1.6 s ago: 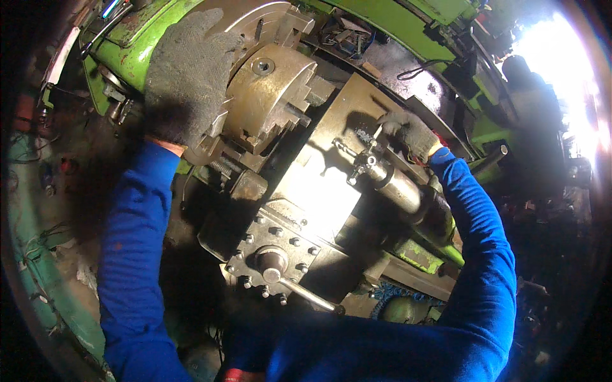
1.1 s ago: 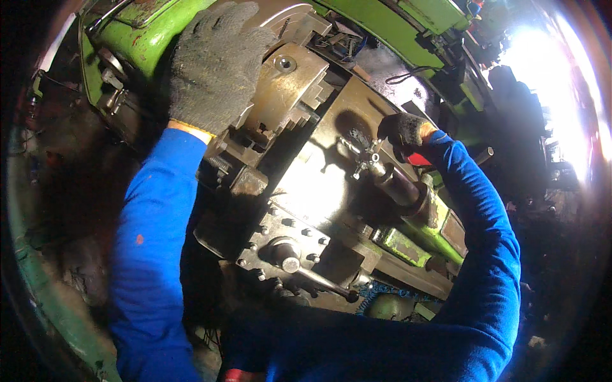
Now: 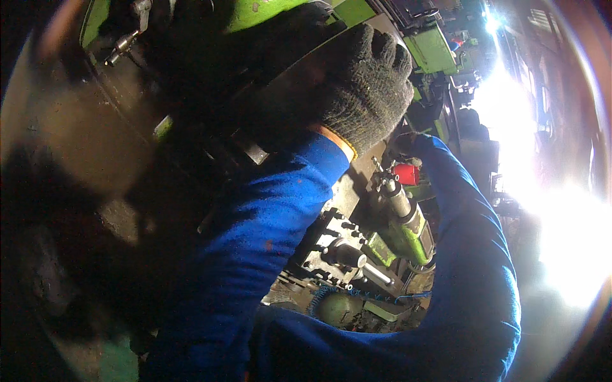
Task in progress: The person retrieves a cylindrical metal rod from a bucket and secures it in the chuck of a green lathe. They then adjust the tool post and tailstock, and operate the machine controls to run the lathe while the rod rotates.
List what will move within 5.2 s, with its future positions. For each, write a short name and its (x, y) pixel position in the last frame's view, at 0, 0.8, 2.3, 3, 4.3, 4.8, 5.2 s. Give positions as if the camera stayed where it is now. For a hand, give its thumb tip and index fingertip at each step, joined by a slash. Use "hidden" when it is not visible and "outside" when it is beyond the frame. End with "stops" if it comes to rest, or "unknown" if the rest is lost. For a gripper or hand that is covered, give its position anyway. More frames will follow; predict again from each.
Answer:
metal rod-shaped socket wrench: hidden hidden (372, 150) (416, 136) (365, 215) (362, 218) (355, 216)
left hand: (395, 96)/(394, 81) (401, 105)/(395, 88) (357, 71)/(368, 65) (359, 76)/(366, 64) (343, 204)/(345, 201) (342, 202)/(343, 200) (343, 197)/(340, 197)
right hand: (394, 149)/(397, 156) (378, 152)/(379, 160) (378, 136)/(368, 141) (423, 142)/(414, 135) (388, 231)/(389, 223) (380, 235)/(380, 226) (365, 225)/(360, 220)

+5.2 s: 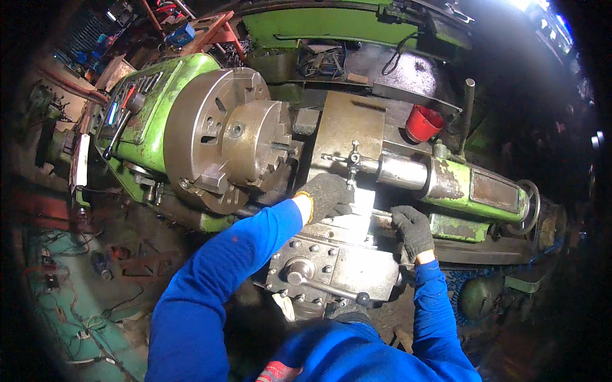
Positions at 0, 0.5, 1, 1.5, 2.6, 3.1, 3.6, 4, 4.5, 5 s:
metal rod-shaped socket wrench: (381, 213) (372, 211) (366, 209) hidden (378, 211) (353, 185) (326, 189) (370, 186) (413, 182) (460, 265)
left hand: (350, 202)/(351, 203) (346, 202)/(348, 197) (342, 203)/(348, 199) (344, 200)/(349, 195) (356, 196)/(354, 193) (357, 190)/(361, 185) (332, 193)/(346, 185) (225, 255)/(229, 242) (215, 331)/(217, 328) (248, 342)/(248, 341)
right hand: (397, 216)/(395, 213) (396, 220)/(396, 209) (385, 214)/(384, 214) (368, 206)/(373, 206) (454, 215)/(421, 198) (350, 186)/(341, 161) (328, 200)/(325, 186) (360, 183)/(355, 173) (395, 162)/(386, 153) (486, 198)/(483, 177)

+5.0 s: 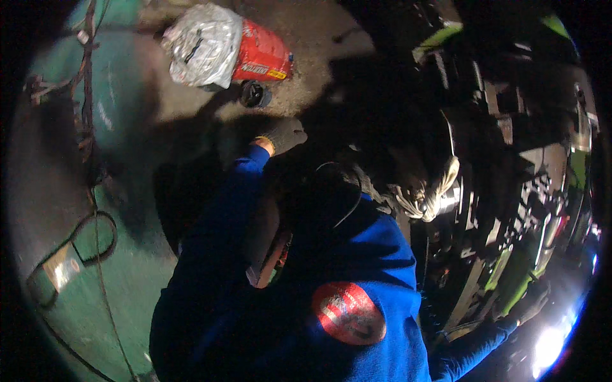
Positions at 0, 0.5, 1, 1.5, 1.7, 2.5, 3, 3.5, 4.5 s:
metal rod-shaped socket wrench: (487, 288) (434, 324) (366, 341) (373, 328) (373, 329) (382, 332) (381, 332) (383, 334) (398, 325)
left hand: (303, 136)/(300, 133) (313, 159)/(314, 154) (353, 239)/(358, 235) (354, 256)/(361, 249) (354, 259)/(358, 252) (337, 267)/(335, 263) (342, 271)/(339, 269) (339, 267)/(340, 263) (341, 243)/(346, 236)
right hand: (533, 287)/(543, 280) (442, 325)/(442, 319) (373, 343)/(372, 338) (379, 331)/(378, 326) (378, 329)/(376, 325) (385, 330)/(385, 326) (381, 329)/(381, 324) (382, 329)/(383, 326) (396, 322)/(395, 319)

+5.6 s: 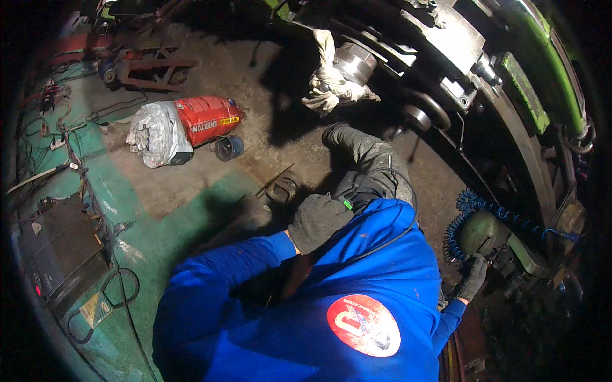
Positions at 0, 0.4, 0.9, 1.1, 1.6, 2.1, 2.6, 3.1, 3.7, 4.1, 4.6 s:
metal rod-shaped socket wrench: (482, 260) (482, 262) hidden hidden hidden hidden hidden hidden (470, 222) (489, 149) (490, 109)
left hand: (343, 223)/(351, 215) (348, 220)/(358, 213) (325, 182)/(338, 170) (319, 191)/(331, 175) (308, 190)/(308, 181) (329, 171)/(322, 182) (319, 158)/(310, 154) (496, 197)/(489, 182) (460, 205)/(482, 175) (456, 147)/(473, 140) (469, 117)/(469, 114)
right hand: (478, 259)/(474, 256) (478, 263)/(475, 260) (470, 258)/(467, 255) (468, 254)/(464, 252) (462, 248)/(457, 247) (460, 244)/(455, 243) (451, 224)/(447, 224) (463, 219)/(455, 219) (476, 226)/(472, 217) (498, 149)/(492, 141) (499, 115)/(505, 97)

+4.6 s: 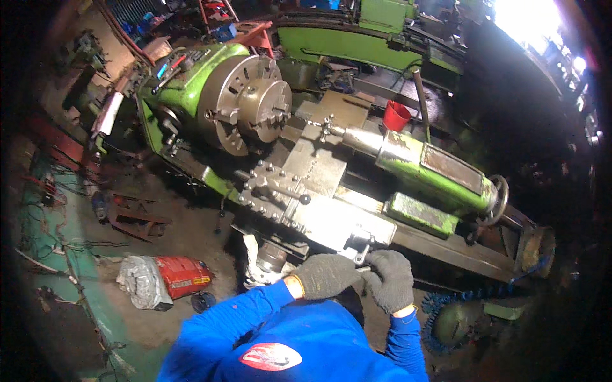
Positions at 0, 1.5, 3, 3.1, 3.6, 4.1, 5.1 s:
metal rod-shaped socket wrench: (363, 269) hidden (328, 176) (329, 175) (330, 175) (334, 175) (335, 178)
left hand: (348, 281)/(351, 277) (325, 130)/(323, 131) (288, 180)/(289, 167) (290, 187)/(289, 172) (292, 190)/(292, 175) (290, 199)/(292, 186) (292, 194)/(293, 179)
right hand: (369, 272)/(372, 256) (334, 153)/(323, 151) (332, 154)/(323, 147) (333, 153)/(324, 146) (321, 165)/(317, 163) (322, 162)/(315, 160) (322, 165)/(319, 159)

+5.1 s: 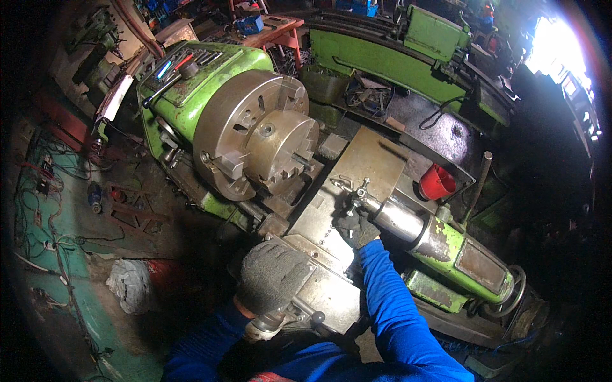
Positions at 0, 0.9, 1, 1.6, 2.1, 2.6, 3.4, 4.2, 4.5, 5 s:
metal rod-shaped socket wrench: (351, 232) hidden hidden (351, 251) (345, 252) (340, 252) (346, 252) (348, 253) (349, 252) (377, 227)
left hand: (302, 283)/(306, 268) (337, 231)/(335, 218) (354, 207)/(351, 197) (353, 198)/(345, 188) (351, 199)/(349, 194) (346, 221)/(330, 213) (346, 218)/(340, 221) (351, 180)/(351, 181) (357, 181)/(356, 181) (317, 225)/(322, 203)
right hand: (340, 216)/(337, 205) (351, 207)/(340, 208) (353, 210)/(345, 212) (340, 270)/(342, 265) (337, 269)/(340, 268) (333, 271)/(336, 267) (338, 270)/(341, 265) (340, 269)/(342, 264) (340, 269)/(343, 264) (368, 255)/(381, 229)

